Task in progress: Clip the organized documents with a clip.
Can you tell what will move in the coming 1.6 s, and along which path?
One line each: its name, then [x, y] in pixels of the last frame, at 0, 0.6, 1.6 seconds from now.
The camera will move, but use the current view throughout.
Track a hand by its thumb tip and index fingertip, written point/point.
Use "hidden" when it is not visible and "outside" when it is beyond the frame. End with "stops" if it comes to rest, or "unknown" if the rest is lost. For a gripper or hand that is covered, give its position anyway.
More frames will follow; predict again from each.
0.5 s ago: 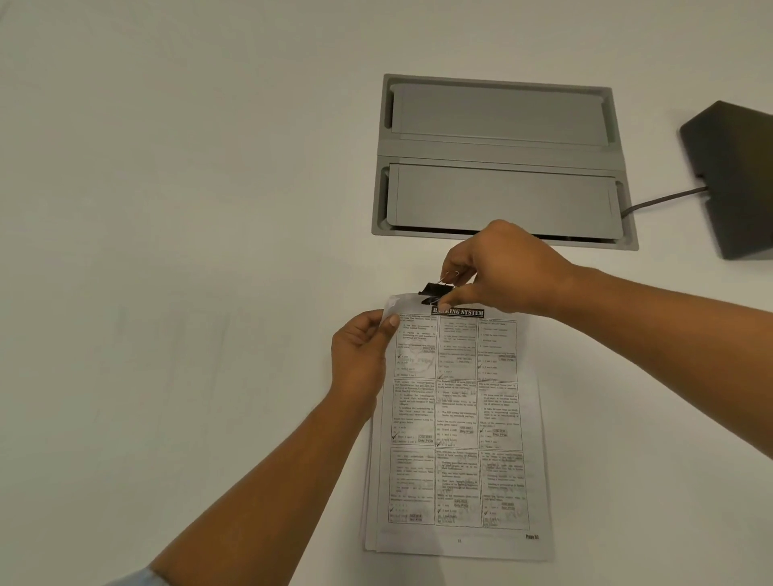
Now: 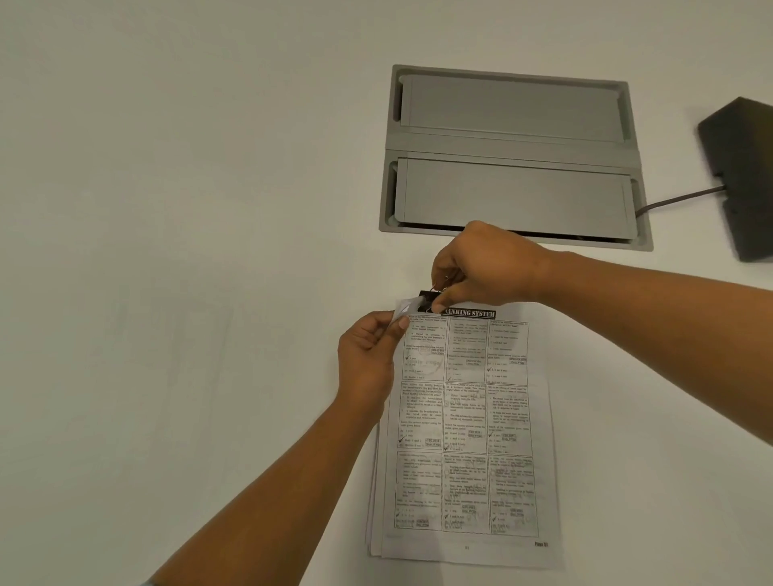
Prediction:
stack of printed documents: [466, 428] [466, 421] [467, 404]
left hand: [405, 323]/[411, 318] [398, 315]/[401, 309] [409, 428]/[383, 390]
right hand: [429, 305]/[437, 285] [542, 334]/[525, 336] [518, 413]/[548, 368]

